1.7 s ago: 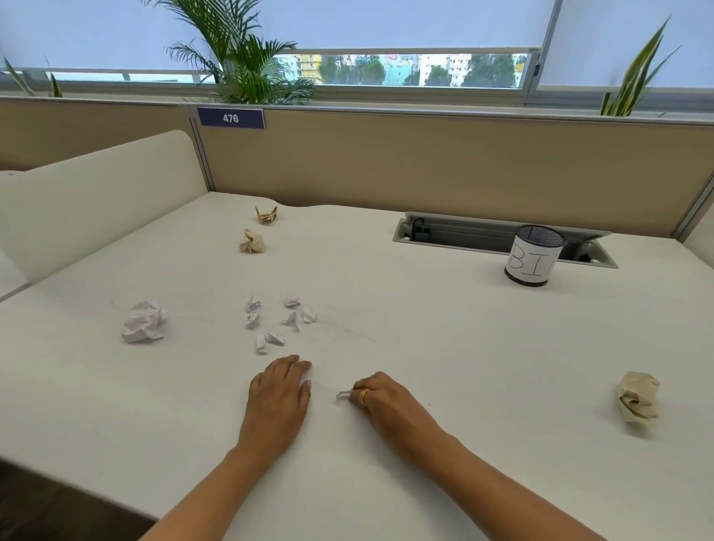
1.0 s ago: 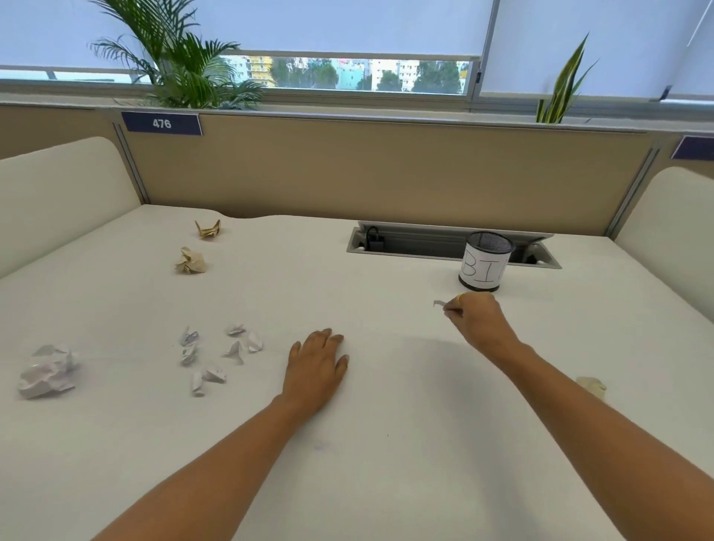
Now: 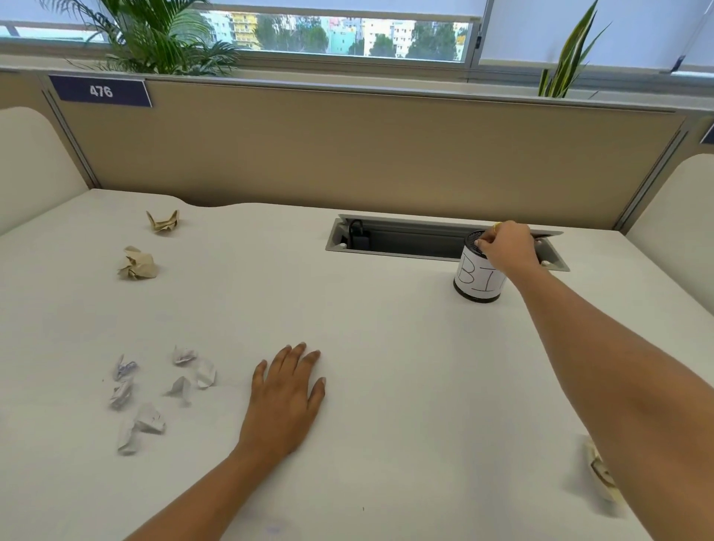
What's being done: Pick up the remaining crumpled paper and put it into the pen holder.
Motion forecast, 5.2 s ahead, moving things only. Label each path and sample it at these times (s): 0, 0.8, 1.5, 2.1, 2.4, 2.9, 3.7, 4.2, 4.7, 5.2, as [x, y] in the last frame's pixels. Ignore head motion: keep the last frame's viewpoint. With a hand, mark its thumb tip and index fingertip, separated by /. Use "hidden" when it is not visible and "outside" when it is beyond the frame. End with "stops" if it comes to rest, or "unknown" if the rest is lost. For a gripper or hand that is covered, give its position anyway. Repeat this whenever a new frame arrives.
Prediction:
pair of white paper scraps: [192, 382] [192, 382] [190, 383] [231, 384] [241, 383] [349, 341] [499, 235] [498, 242] hidden hidden
pair of white paper scraps: [139, 428] [139, 428] [139, 428] [214, 397] [247, 384] [295, 364] [420, 289] [486, 249] hidden hidden
left hand: [319, 374]/[315, 344] [257, 439]/[255, 413] [232, 468]/[224, 448] [177, 431]/[153, 397] [165, 425]/[180, 395] [292, 372]/[296, 351] [479, 227]/[476, 217] [487, 220]/[487, 216] [407, 251]/[412, 250] [220, 325]/[224, 316]
right hand: [482, 240]/[482, 245] [295, 351]/[291, 344] [216, 390]/[189, 384] [239, 377]/[247, 381] [254, 376]/[264, 385] [357, 340]/[351, 340] [508, 235]/[502, 238] [501, 228]/[502, 232] [458, 259]/[457, 260] [337, 337]/[334, 341]

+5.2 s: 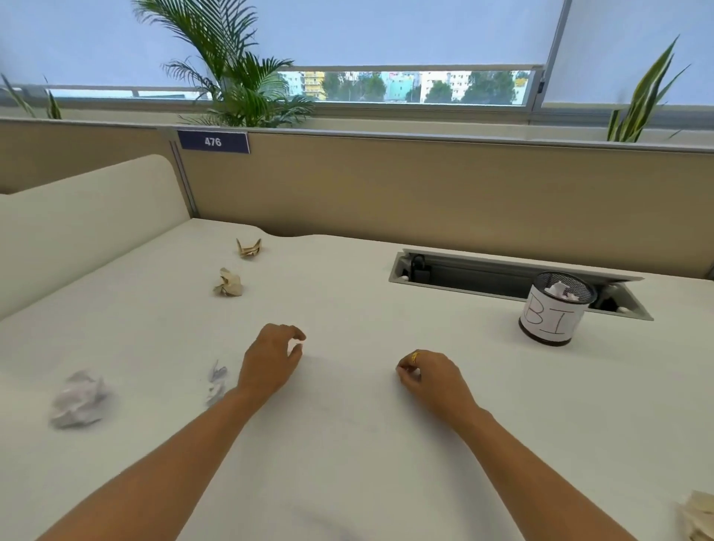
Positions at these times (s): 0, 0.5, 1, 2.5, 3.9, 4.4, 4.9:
pair of crumpled white paper bits: [216, 383] [216, 383] [215, 377] [434, 350] [552, 282] hidden hidden
small crumpled white paper bit: [264, 368] [264, 368] hidden hidden [566, 288] hidden hidden
left hand: [296, 342]/[300, 335] [228, 400]/[221, 349] [220, 403]/[230, 356] [430, 351]/[432, 347] [534, 278]/[539, 273] [497, 387]/[491, 372] [490, 411]/[485, 384]
right hand: [402, 365]/[397, 368] [286, 386]/[288, 352] [263, 393]/[254, 364] [465, 354]/[457, 349] [589, 277]/[573, 279] [635, 370]/[611, 366] [647, 501]/[682, 479]

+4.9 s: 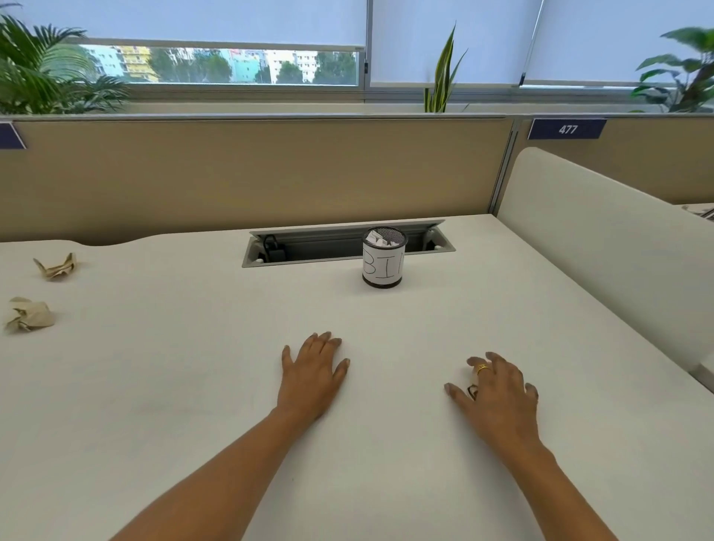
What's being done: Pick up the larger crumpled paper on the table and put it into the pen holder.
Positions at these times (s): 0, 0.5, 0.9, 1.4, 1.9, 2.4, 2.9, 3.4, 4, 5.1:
oblong crumpled beige paper: [476, 386] [441, 371] [408, 310] [388, 226] [381, 234] [380, 241] [378, 238] [376, 236] [380, 242] [380, 242]
left hand: [342, 355]/[337, 335] [342, 355]/[336, 335] [315, 332]/[299, 316] [310, 325]/[295, 309] [311, 324]/[295, 309] [311, 324]/[295, 309] [311, 324]/[296, 309] [311, 324]/[295, 310] [228, 351]/[211, 333] [40, 375]/[1, 376]
right hand: [449, 379]/[469, 355] [429, 372]/[440, 347] [380, 319]/[404, 303] [382, 234]/[391, 214] [370, 238]/[387, 237] [361, 250]/[382, 254] [365, 244]/[379, 251] [365, 249]/[373, 243] [309, 326]/[316, 314] [39, 336]/[31, 305]

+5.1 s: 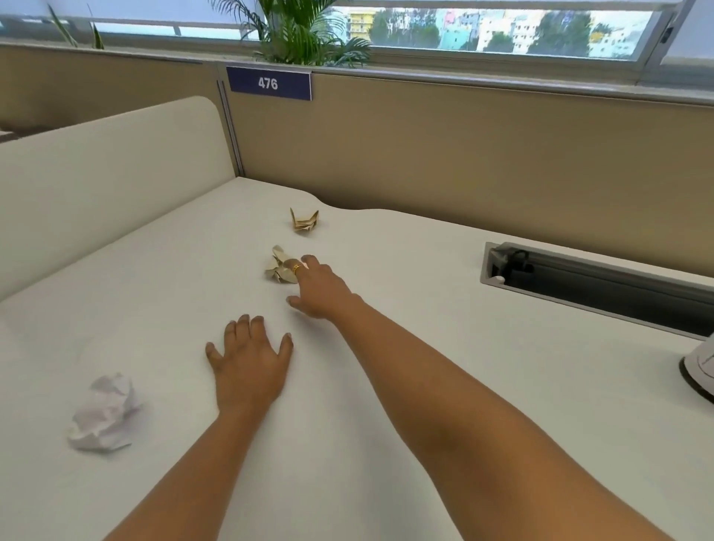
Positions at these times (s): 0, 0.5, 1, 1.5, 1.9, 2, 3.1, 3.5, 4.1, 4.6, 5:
crumpled beige paper ball: [281, 267] [279, 270] [328, 320] [486, 360] [700, 353] outside outside outside hidden hidden hidden
left hand: [284, 337]/[256, 322] [283, 337]/[257, 321] [283, 337]/[258, 324] [420, 372]/[394, 340] [519, 405]/[496, 368] stops
right hand: [290, 296]/[290, 261] [285, 288]/[275, 268] [327, 330]/[322, 329] [490, 372]/[482, 341] [695, 359]/outside outside outside [713, 339]/outside outside outside outside

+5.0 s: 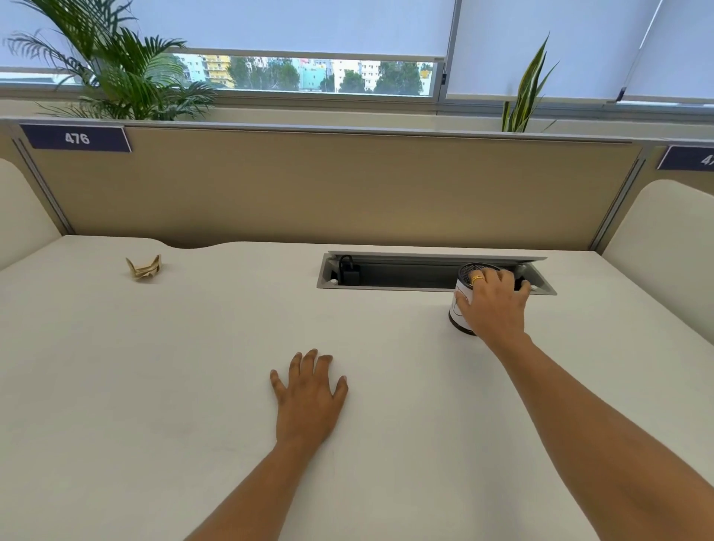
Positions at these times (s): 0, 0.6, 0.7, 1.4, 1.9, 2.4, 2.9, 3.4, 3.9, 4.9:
folded crumpled tan paper: [144, 269] [144, 269] [144, 269] [144, 269] [144, 269] [161, 272] [212, 306] [297, 354] [406, 334] [480, 274]
left hand: [340, 374]/[326, 353] [222, 361]/[204, 343] [191, 359]/[171, 342] [169, 341]/[143, 328] [167, 341]/[141, 326] [168, 341]/[143, 327] [171, 347]/[148, 333] [215, 395]/[198, 374] [316, 403]/[293, 370] [334, 378]/[311, 352]
right hand: [461, 293]/[477, 282] [319, 337]/[325, 314] [290, 339]/[296, 314] [165, 293]/[160, 271] [147, 279]/[131, 258] [167, 281]/[167, 282] [215, 319]/[209, 321] [307, 375]/[299, 374] [422, 359]/[413, 342] [478, 273]/[479, 286]

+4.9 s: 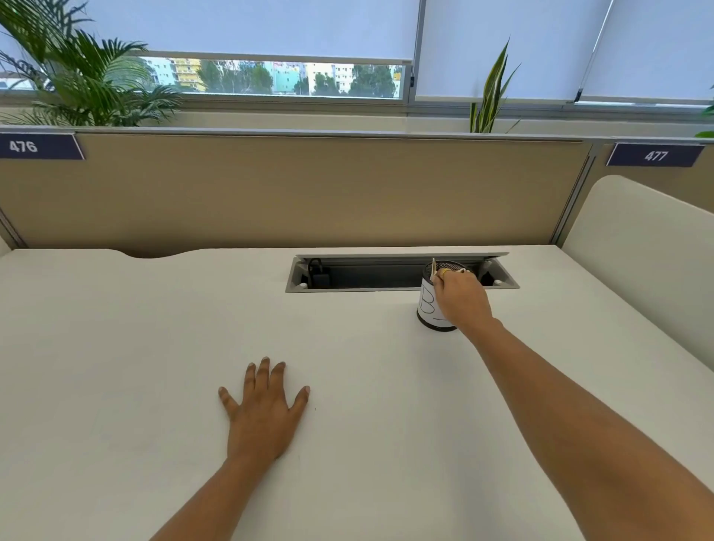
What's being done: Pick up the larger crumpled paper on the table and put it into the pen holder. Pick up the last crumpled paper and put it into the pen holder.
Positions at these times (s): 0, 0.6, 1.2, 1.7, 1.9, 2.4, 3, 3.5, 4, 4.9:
large crumpled white paper: outside outside outside outside outside outside outside outside outside [446, 337]
left hand: [301, 383]/[278, 358] [302, 384]/[279, 358] [302, 384]/[279, 358] [297, 392]/[279, 364] [290, 409]/[274, 378] [168, 514]/[150, 471] outside outside outside [288, 421]/[266, 391]
right hand: [440, 271]/[442, 283] [408, 277]/[443, 298] [429, 279]/[436, 282] [419, 313]/[421, 292] [396, 366]/[401, 343] [239, 458]/[255, 416] outside outside outside [436, 344]/[440, 324]

